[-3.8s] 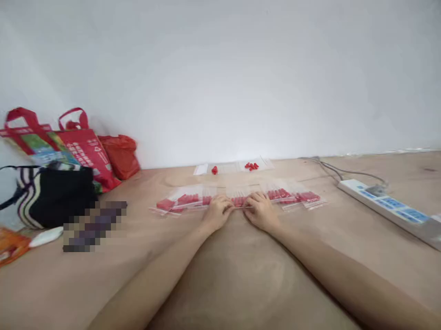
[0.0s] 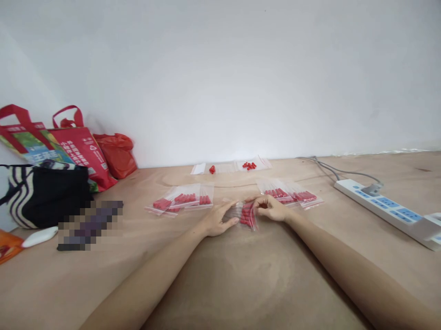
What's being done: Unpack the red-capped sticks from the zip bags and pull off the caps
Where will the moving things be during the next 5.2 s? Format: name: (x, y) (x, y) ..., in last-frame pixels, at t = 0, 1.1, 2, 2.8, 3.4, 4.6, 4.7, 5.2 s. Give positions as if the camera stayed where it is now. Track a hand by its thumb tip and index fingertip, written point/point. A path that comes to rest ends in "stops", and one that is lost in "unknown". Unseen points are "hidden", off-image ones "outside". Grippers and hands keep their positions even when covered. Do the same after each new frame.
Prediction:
clear zip bag: (244, 212) (232, 213) (232, 212) (232, 213) (232, 214) (233, 213) (236, 216) (236, 217)
bunch of red-capped sticks: hidden (239, 213) (268, 185) (249, 195) stops
bunch of red-capped sticks: hidden hidden (231, 210) (231, 210) (232, 210) (264, 181) (265, 178) (260, 194)
left hand: (237, 220)/(240, 202) (226, 221)/(226, 209) (221, 219)/(221, 207) (222, 220)/(222, 209) (224, 222)/(227, 209) (225, 227)/(228, 214) (225, 225)/(227, 215) (223, 217)/(228, 215)
right hand: (257, 213)/(256, 216) (240, 223)/(241, 216) (268, 183)/(273, 180) (253, 205)/(247, 203) (247, 212)/(245, 208) (268, 179)/(270, 177) (269, 178)/(272, 174) (263, 196)/(256, 197)

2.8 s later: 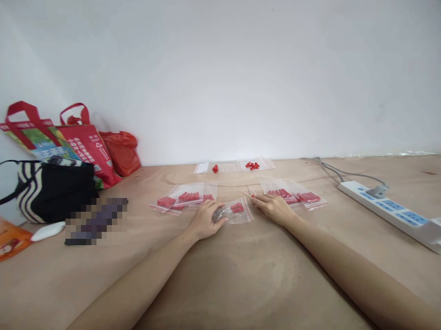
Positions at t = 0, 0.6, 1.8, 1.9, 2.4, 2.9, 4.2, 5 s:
bunch of red-capped sticks: (234, 209) (236, 209) (269, 181) (269, 178) (264, 193) (262, 198) (259, 199) (264, 199)
left hand: (226, 219)/(226, 208) (228, 221)/(231, 208) (228, 226)/(231, 213) stops
right hand: (256, 205)/(250, 203) (250, 211)/(248, 207) (272, 179)/(274, 177) (273, 178)/(276, 174) (267, 196)/(259, 196) (264, 208)/(265, 204) (252, 206)/(247, 201) (261, 209)/(252, 197)

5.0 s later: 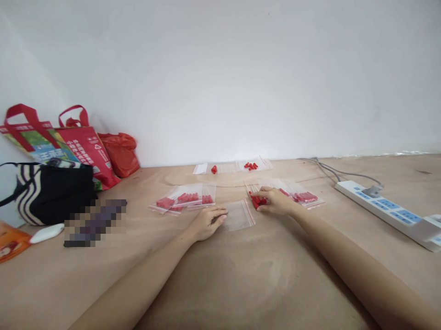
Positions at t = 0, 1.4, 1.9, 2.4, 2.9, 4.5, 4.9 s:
clear zip bag: (238, 215) (237, 216) (235, 220) (236, 218) (235, 221) (152, 207) (147, 213)
left hand: (225, 217)/(230, 213) (227, 222)/(228, 214) (224, 218)/(225, 215) (228, 210)/(230, 206) (256, 209)/(252, 197) (151, 194)/(144, 194) (184, 203)/(186, 204)
right hand: (259, 209)/(250, 197) (244, 193)/(245, 189) (248, 183)/(249, 185) (248, 195)/(251, 197) (259, 204)/(258, 196) (245, 214)/(245, 208) (246, 214)/(245, 209)

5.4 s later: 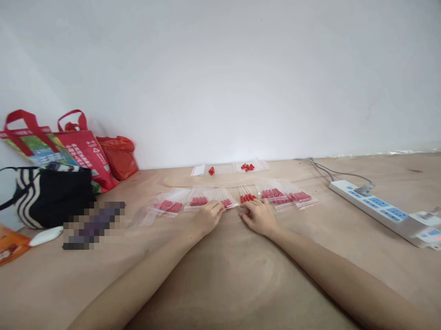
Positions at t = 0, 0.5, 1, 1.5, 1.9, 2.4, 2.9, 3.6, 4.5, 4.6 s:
clear zip bag: (221, 198) (225, 201) (226, 201) (225, 200) (226, 200) (229, 210) (234, 220) (232, 219) stops
left hand: (224, 209)/(225, 213) (226, 214)/(224, 218) (228, 215)/(224, 220) (232, 212)/(234, 214) (229, 211)/(230, 215) (222, 206)/(226, 208) (231, 230)/(236, 214) (229, 226)/(228, 215) stops
right hand: (242, 214)/(241, 209) (240, 211)/(238, 211) (239, 211)/(236, 213) (236, 211)/(233, 213) (234, 211)/(230, 215) (239, 218)/(238, 225) (248, 219)/(246, 217) (242, 230)/(237, 218) (239, 228)/(239, 220) (239, 228)/(239, 220)

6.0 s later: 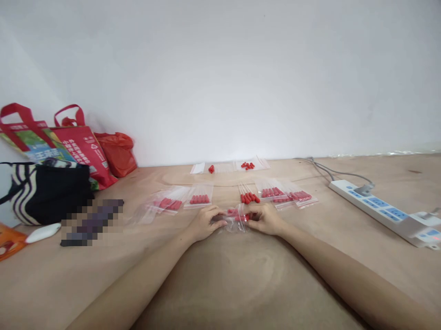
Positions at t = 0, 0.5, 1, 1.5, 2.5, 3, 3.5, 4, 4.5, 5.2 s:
bunch of red-capped sticks: (245, 217) (249, 220) (284, 198) (261, 190) (255, 195) stops
bunch of red-capped sticks: hidden (232, 211) (232, 211) (232, 211) (232, 211) (234, 215) (237, 219) (240, 220) (254, 213) (264, 190)
right hand: (247, 222)/(242, 220) (251, 234)/(246, 219) (284, 203)/(281, 198) (258, 191)/(258, 189) (256, 201)/(254, 195) (239, 221)/(241, 214) (240, 228)/(242, 219) (245, 226)/(250, 221) (258, 218)/(256, 212) (265, 193)/(259, 189)

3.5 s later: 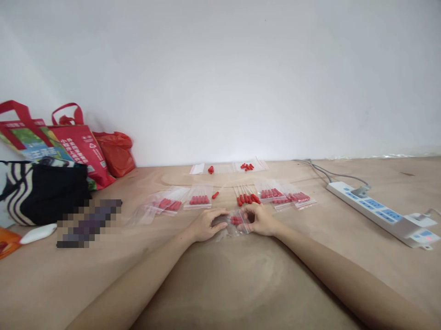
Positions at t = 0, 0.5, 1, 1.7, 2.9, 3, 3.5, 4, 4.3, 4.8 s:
clear zip bag: (234, 225) (236, 225) (236, 225) (234, 227) (154, 200) (149, 199) (146, 202) stops
clear zip bag: (199, 196) (199, 196) (199, 196) (199, 196) (199, 196) (199, 196) (201, 194) (218, 201) stops
bunch of red-capped sticks: (237, 220) (240, 220) (254, 213) (264, 191) (264, 194) stops
single red-capped stick: (217, 194) (217, 194) (217, 194) (217, 194) (217, 194) (217, 194) (217, 194) (232, 196) (236, 195) (236, 195)
left hand: (227, 225)/(231, 215) (227, 225)/(230, 215) (227, 225)/(230, 215) (225, 215)/(225, 211) unknown
right hand: (240, 228)/(242, 220) (245, 227)/(250, 221) (258, 219)/(255, 213) (264, 194)/(258, 190) (263, 196)/(262, 192) (263, 195)/(262, 191) (263, 196)/(261, 193) (262, 196)/(260, 193) (254, 202)/(251, 200) (228, 216)/(226, 216)

